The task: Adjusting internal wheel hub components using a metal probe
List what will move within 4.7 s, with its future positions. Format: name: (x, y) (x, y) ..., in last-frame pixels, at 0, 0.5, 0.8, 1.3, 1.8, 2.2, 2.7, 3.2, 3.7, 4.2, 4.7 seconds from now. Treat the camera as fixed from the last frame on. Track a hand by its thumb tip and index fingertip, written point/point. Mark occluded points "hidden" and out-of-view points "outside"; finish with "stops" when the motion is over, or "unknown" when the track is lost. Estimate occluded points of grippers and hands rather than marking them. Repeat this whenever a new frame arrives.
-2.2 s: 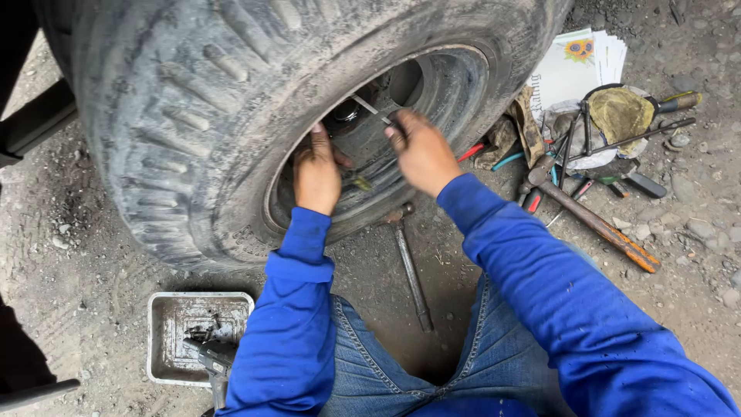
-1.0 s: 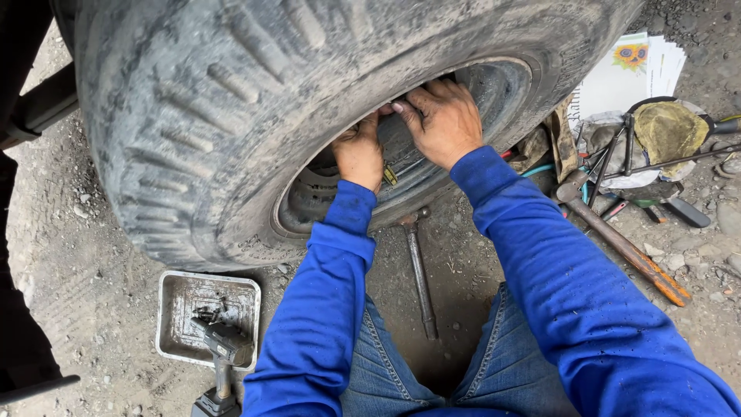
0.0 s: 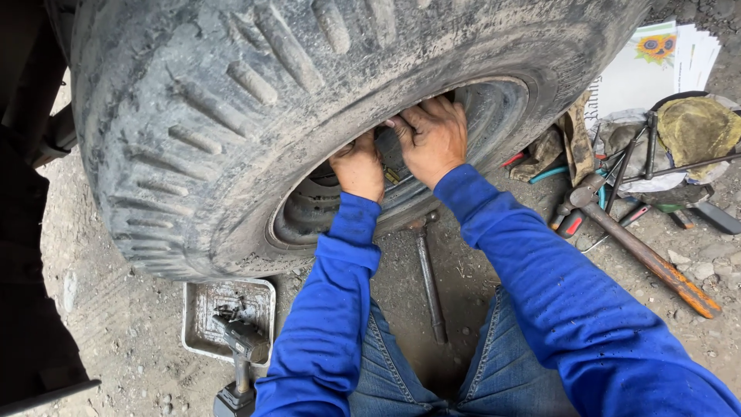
yellow handled screwdriver: (389, 175) (398, 177) (395, 180) (391, 188) (389, 189) (388, 190) (387, 191) (383, 196) (378, 201) (378, 201) (380, 195)
right hand: (392, 119)/(400, 119) (394, 118)/(402, 129) (386, 127)/(395, 145) (384, 128)/(393, 142) (368, 131)/(360, 131) (372, 130)/(366, 145) (373, 130)/(373, 158) (378, 126)/(376, 148) (377, 133)/(383, 148) (375, 127)/(394, 142) (374, 132)/(393, 149)

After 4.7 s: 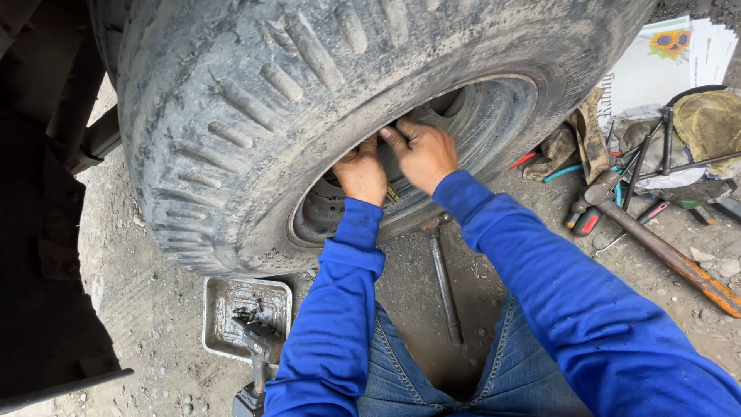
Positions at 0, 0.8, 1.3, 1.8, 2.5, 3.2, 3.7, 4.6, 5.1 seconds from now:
black and red handled screwdriver: hidden hidden hidden hidden (394, 140) (399, 141) (412, 146) (414, 136) hidden
yellow handled screwdriver: (390, 192) hidden hidden hidden (404, 192) (391, 190) (393, 190) (408, 185) hidden
left hand: (370, 124)/(361, 116) (370, 129)/(361, 118) (371, 135)/(385, 140) (370, 132)/(376, 128) (370, 120)/(374, 123) (371, 125)/(374, 122) (371, 124)/(368, 129) (410, 107)/(413, 110) (409, 119)/(413, 126)
right hand: (384, 131)/(402, 147) (379, 131)/(390, 146) (391, 142)/(404, 157) (395, 142)/(402, 151) (397, 141)/(407, 156) (399, 142)/(416, 144) (402, 151)/(417, 138) (416, 141)/(406, 151) (409, 144)/(399, 149)

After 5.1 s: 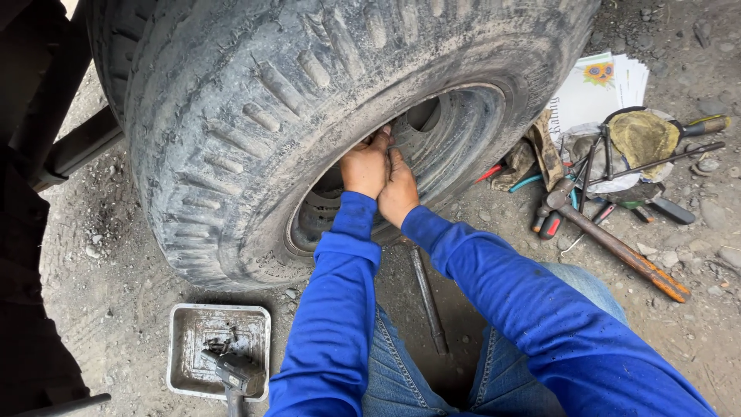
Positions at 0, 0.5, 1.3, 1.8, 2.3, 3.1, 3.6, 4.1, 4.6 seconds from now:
black and red handled screwdriver: hidden hidden hidden hidden (393, 152) (395, 154) (400, 143) (401, 143) (408, 139)
yellow handled screwdriver: hidden hidden hidden hidden hidden (385, 204) (400, 198) (399, 197) (412, 198)
left hand: (388, 132)/(392, 139) (387, 133)/(390, 136) (383, 133)/(385, 145) (380, 138)/(389, 142) (383, 121)/(388, 127) (384, 119)/(394, 131) (398, 131)/(398, 128) stops
right hand: (390, 154)/(381, 160) (382, 152)/(371, 153) (366, 162)/(363, 180) (366, 165)/(365, 177) (374, 170)/(375, 177) (386, 177)/(390, 174) (407, 162)/(411, 163) (412, 163)/(417, 163) (415, 162)/(422, 164)

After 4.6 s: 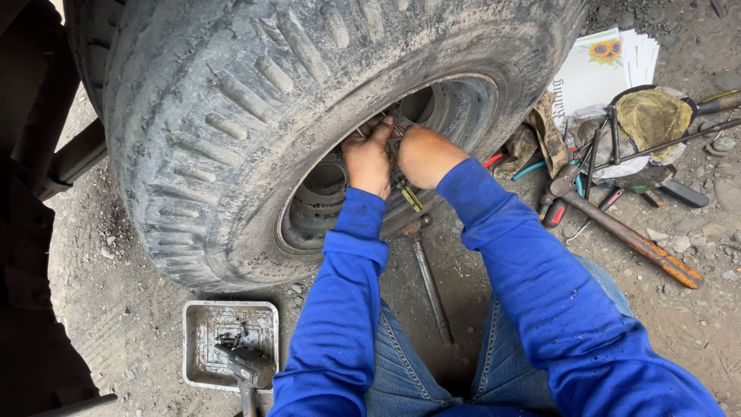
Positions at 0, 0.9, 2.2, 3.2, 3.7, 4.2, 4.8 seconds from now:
black and red handled screwdriver: (399, 132) (381, 174) (375, 198) (381, 182) (377, 183) (381, 187) (366, 201)
yellow handled screwdriver: (405, 191) (382, 206) (397, 167) (407, 181) (406, 184) (397, 164) (395, 165)
left hand: (391, 118)/(394, 122) (342, 141)/(357, 150) (363, 134)/(372, 127) (360, 124)/(372, 125) (360, 123)/(371, 123) (362, 127)/(375, 128) (347, 129)/(362, 133)
right hand: (407, 155)/(415, 156) (390, 224)/(391, 201) (414, 197)/(399, 165) (415, 199)/(405, 174) (412, 196)/(406, 173) (402, 180)/(396, 167) (396, 176)/(393, 162)

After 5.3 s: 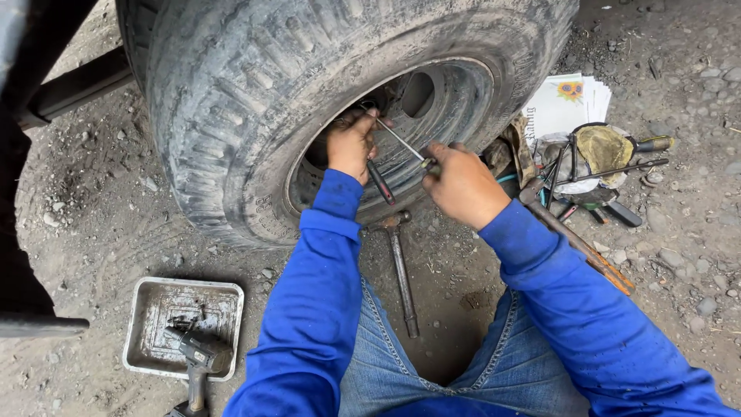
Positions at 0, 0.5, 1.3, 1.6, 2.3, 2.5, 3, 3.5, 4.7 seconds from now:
black and red handled screwdriver: (372, 169) (373, 174) (381, 166) (388, 156) (366, 171) (368, 161) (369, 161) (367, 172) (367, 164)
yellow handled screwdriver: (424, 161) (416, 164) (409, 166) (421, 133) (414, 126) (407, 152) (404, 157) (415, 170) (404, 165)
left hand: (376, 111)/(378, 116) (374, 107)/(374, 113) (373, 113)/(379, 113) (379, 106)/(383, 104) (358, 113)/(369, 116) (363, 101)/(370, 103) (367, 102)/(372, 105) (365, 112)/(368, 112) (358, 111)/(364, 111)
right hand: (426, 179)/(424, 157) (413, 168)/(406, 157) (408, 171)/(405, 163) (425, 135)/(420, 131) (415, 137)/(408, 133) (405, 171)/(411, 147) (410, 175)/(413, 154) (415, 181)/(409, 160) (396, 169)/(396, 160)

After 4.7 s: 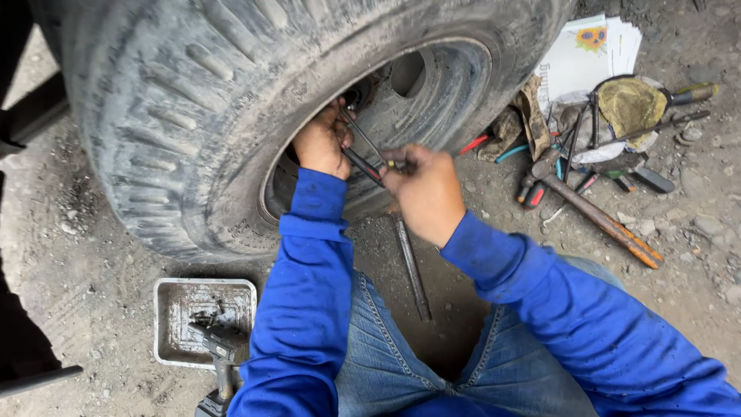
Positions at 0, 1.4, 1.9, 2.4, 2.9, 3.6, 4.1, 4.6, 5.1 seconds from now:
black and red handled screwdriver: (353, 158) (334, 185) (339, 185) (345, 167) (365, 183) (343, 185) (351, 174) (344, 186) (337, 186)
yellow handled screwdriver: (388, 163) (367, 184) (379, 180) (346, 186) (298, 195) (379, 184) (376, 191) (302, 180) (346, 197)
left hand: (336, 100)/(343, 99) (329, 119)/(333, 116) (335, 120)/(337, 122) (330, 116)/(337, 117) (327, 111)/(336, 114) (335, 126)/(339, 125) (332, 122)/(335, 121) (316, 134)/(328, 130) (329, 130)/(335, 133)
right hand: (379, 169)/(379, 158) (363, 194)/(359, 171) (375, 185)/(370, 166) (337, 185)/(333, 178) (289, 162)/(293, 151) (376, 191)/(371, 173) (379, 192)/(372, 176) (292, 169)/(291, 164) (341, 196)/(337, 178)

